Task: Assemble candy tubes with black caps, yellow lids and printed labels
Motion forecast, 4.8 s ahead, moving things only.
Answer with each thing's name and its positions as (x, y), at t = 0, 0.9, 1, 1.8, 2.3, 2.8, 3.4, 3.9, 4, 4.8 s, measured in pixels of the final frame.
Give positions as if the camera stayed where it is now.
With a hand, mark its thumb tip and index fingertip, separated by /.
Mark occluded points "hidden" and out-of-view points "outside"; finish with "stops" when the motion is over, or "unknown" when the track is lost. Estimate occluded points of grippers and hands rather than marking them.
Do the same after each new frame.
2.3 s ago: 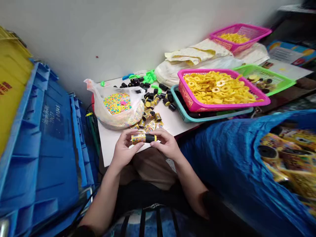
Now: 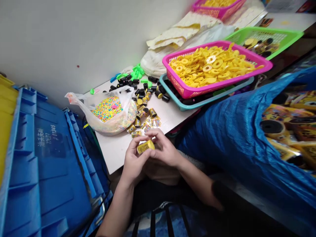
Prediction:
black tube with yellow lid: (148, 146) (144, 138) (147, 140) (149, 153) (148, 148) (146, 144) (146, 141) (144, 133) (144, 133) (140, 132)
yellow printed label sleeve: (144, 147) (139, 140) (142, 141) (146, 153) (142, 148) (141, 144) (142, 142) (143, 134) (143, 134) (139, 133)
left hand: (149, 149)/(145, 140) (143, 140)/(142, 134) (148, 143)/(145, 136) (158, 157)/(156, 145) (143, 146)/(141, 133) (140, 143)/(138, 130) (140, 139)/(139, 129) (141, 138)/(138, 131) (141, 138)/(139, 132) (138, 136)/(136, 130)
right hand: (149, 153)/(144, 136) (154, 139)/(149, 126) (158, 132)/(149, 127) (153, 150)/(147, 138) (147, 159)/(143, 143) (145, 155)/(145, 132) (144, 146)/(142, 135) (144, 139)/(144, 129) (145, 136)/(144, 129) (141, 135)/(141, 129)

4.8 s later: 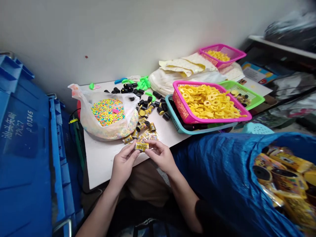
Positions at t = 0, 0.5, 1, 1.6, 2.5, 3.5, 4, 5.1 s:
black tube with yellow lid: (143, 146) (147, 110) (151, 109) stops
yellow printed label sleeve: (141, 146) (146, 110) (151, 109) stops
black tube with yellow lid: hidden hidden hidden (164, 147) hidden hidden (157, 150) (149, 163)
yellow printed label sleeve: hidden hidden (142, 139) (145, 145) (142, 153) (142, 156) (142, 153) (143, 165)
left hand: (140, 150)/(138, 142) (130, 139)/(131, 130) (146, 150)/(149, 147) (142, 146)/(144, 144) (145, 157)/(142, 147) (141, 153)/(139, 146) (139, 153)/(138, 150) (153, 169)/(150, 158)
right hand: (145, 150)/(144, 142) (148, 114)/(149, 110) (155, 109)/(156, 107) (164, 140)/(161, 140) (150, 154)/(148, 154) (144, 154)/(148, 163) (163, 153)/(161, 143) (155, 159)/(147, 156)

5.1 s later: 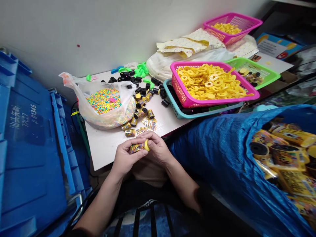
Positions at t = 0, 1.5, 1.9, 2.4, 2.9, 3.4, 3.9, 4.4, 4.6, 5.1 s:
black tube with yellow lid: (143, 145) (143, 151) (142, 148) (145, 141) (153, 139) (148, 148) (140, 152) (138, 150) (139, 146) (142, 147)
yellow printed label sleeve: (137, 147) (139, 153) (131, 138) (140, 138) (150, 136) (148, 139) (143, 144) (145, 142) (144, 142) (147, 143)
left hand: (147, 151)/(144, 141) (144, 158)/(142, 136) (133, 133)/(132, 130) (125, 133)/(138, 128) (145, 136)/(145, 127) (146, 138)/(152, 140) (138, 140)/(145, 146) (138, 143)/(140, 143) (139, 144)/(138, 142) (137, 143)/(137, 142)
right hand: (148, 141)/(142, 140) (140, 159)/(139, 146) (141, 154)/(144, 135) (140, 153)/(148, 130) (151, 146)/(154, 129) (157, 141)/(153, 127) (144, 151)/(143, 150) (143, 148)/(142, 146) (143, 149)/(142, 146) (142, 152)/(143, 142)

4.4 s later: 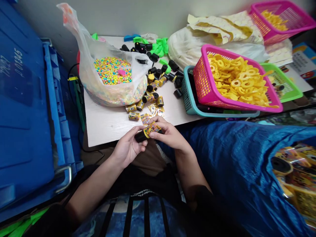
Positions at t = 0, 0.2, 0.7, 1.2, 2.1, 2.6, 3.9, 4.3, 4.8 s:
black tube with yellow lid: (142, 136) (144, 132) (147, 133) (148, 133) (151, 137) (153, 141) (161, 142) (162, 145) (161, 146)
yellow printed label sleeve: (152, 129) (150, 129) (154, 130) (152, 129) (156, 136) (159, 139) (166, 142) (167, 145) (166, 147)
left hand: (143, 128)/(144, 128) (144, 129)/(142, 127) (144, 128)/(142, 127) (145, 129)/(144, 125) (147, 131)/(151, 128) (148, 136)/(153, 130) (154, 139)/(159, 126) (156, 142)/(155, 126) (154, 141)/(153, 127)
right hand: (149, 135)/(146, 132) (149, 136)/(147, 132) (148, 139)/(149, 129) (147, 139)/(146, 130) (145, 146)/(145, 133) (154, 151)/(150, 136) (155, 153)/(151, 138) (154, 156)/(156, 134) (151, 152)/(151, 140)

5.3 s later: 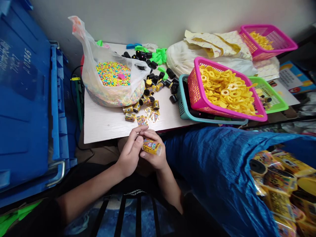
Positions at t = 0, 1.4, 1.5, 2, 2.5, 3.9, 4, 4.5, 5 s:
black tube with yellow lid: (149, 145) (152, 137) (151, 138) (149, 137) (144, 131) (144, 98) stops
yellow printed label sleeve: (152, 146) (152, 137) (151, 138) (148, 136) (142, 131) (144, 99) stops
black tube with yellow lid: hidden hidden hidden hidden hidden (168, 117) (170, 128) (163, 133) (152, 127)
left hand: (141, 136)/(146, 129) (144, 138)/(142, 140) (144, 141)/(139, 142) (144, 136)/(138, 136) (139, 127)/(138, 124) (148, 114)/(149, 115) (145, 122)/(145, 123) (139, 122)/(140, 123) (142, 124)/(136, 114)
right hand: (140, 157)/(144, 135) (145, 140)/(151, 133) (143, 141)/(148, 133) (141, 141)/(146, 132) (143, 135)/(145, 122) (168, 118)/(168, 112) (169, 126)/(172, 123) (158, 129)/(158, 127) (140, 122)/(142, 127)

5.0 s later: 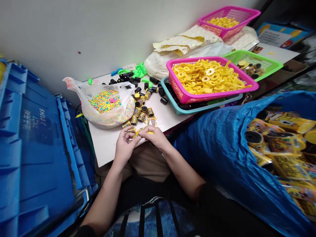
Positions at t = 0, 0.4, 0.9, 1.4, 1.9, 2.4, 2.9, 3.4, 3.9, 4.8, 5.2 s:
black tube with yellow lid: (150, 134) (153, 127) (146, 135) (143, 140) (142, 148) (142, 138) (145, 141) (143, 144) (141, 138) (150, 127) (130, 143)
yellow printed label sleeve: (137, 133) (136, 139) (137, 141) (137, 142) (139, 149) (139, 139) (139, 143) (138, 145) (137, 140) (131, 143) (127, 141)
left hand: (139, 135)/(133, 128) (134, 136)/(133, 134) (136, 137)/(136, 136) (145, 144)/(142, 136) (150, 151)/(147, 142) (134, 137)/(141, 134) (134, 139)/(139, 136) (149, 148)/(145, 139) (148, 140)/(144, 133) (139, 137)/(133, 128) (128, 131)/(126, 128)
right hand: (138, 133)/(142, 137) (153, 127)/(151, 119) (145, 138)/(146, 130) (146, 132)/(138, 133) (146, 143)/(143, 143) (144, 144)/(140, 133) (143, 149)/(142, 135) (147, 140)/(139, 134) (147, 133)/(142, 131) (151, 128)/(152, 119) (136, 151)/(135, 135)

